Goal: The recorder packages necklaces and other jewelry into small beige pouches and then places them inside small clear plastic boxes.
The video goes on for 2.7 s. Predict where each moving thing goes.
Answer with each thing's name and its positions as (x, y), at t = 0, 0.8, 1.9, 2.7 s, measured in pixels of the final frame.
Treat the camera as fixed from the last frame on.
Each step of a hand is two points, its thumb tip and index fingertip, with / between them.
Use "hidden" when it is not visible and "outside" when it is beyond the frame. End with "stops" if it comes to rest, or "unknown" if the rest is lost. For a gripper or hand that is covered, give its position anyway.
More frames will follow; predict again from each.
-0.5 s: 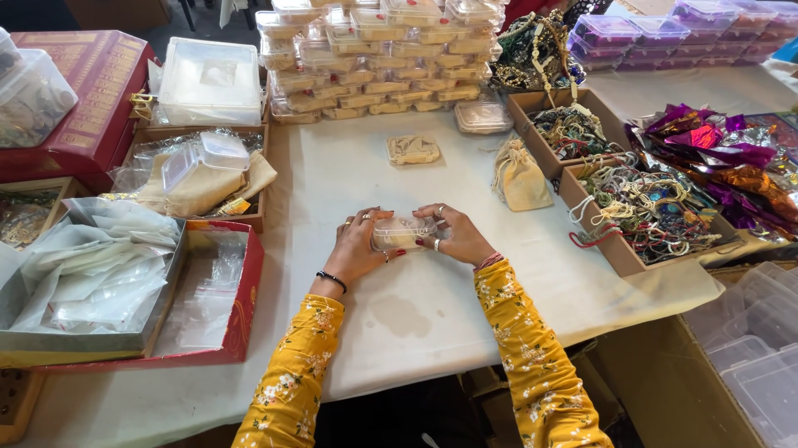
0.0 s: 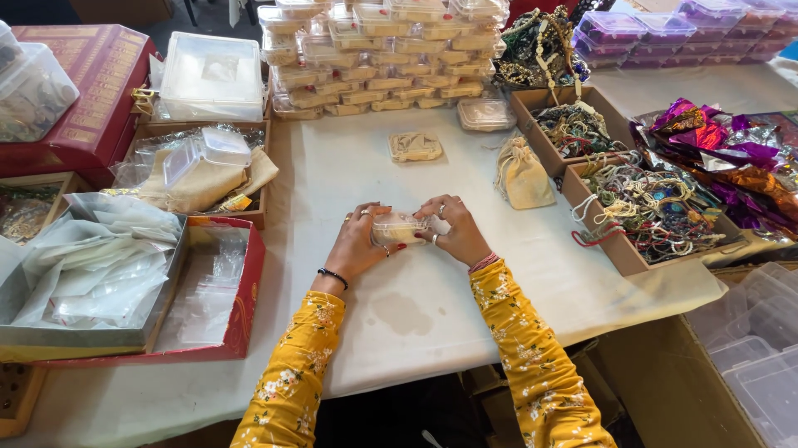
left hand: (398, 248)/(386, 208) (393, 220)/(375, 210) (383, 209)/(394, 207) (384, 210)/(399, 214)
right hand: (418, 234)/(418, 213) (411, 234)/(413, 211) (416, 221)/(408, 213) (420, 217)/(410, 214)

